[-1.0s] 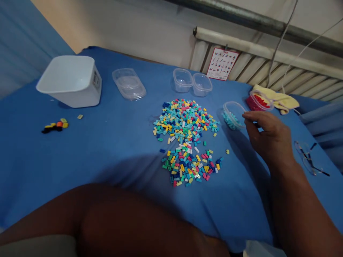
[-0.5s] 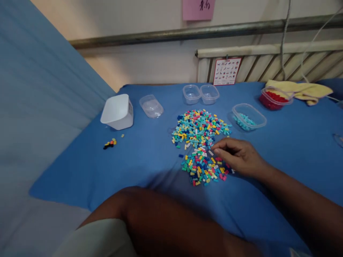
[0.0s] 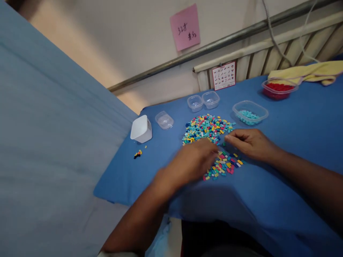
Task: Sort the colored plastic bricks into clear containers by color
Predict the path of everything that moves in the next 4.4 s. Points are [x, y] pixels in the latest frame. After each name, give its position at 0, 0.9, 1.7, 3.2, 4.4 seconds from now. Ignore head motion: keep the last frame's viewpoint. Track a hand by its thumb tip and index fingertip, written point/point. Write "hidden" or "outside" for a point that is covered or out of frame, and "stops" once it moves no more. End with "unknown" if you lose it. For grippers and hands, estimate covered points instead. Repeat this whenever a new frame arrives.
light blue brick: hidden hidden [193, 146] [245, 105] hidden
left hand: [218, 162]/[218, 163] [182, 149]/[190, 147] [189, 149]/[193, 151] [240, 106]/[244, 105] [227, 131]/[224, 118]
right hand: [225, 137]/[234, 148] [224, 141]/[229, 149] [224, 142]/[230, 150] [222, 141]/[229, 149] [228, 130]/[231, 139]

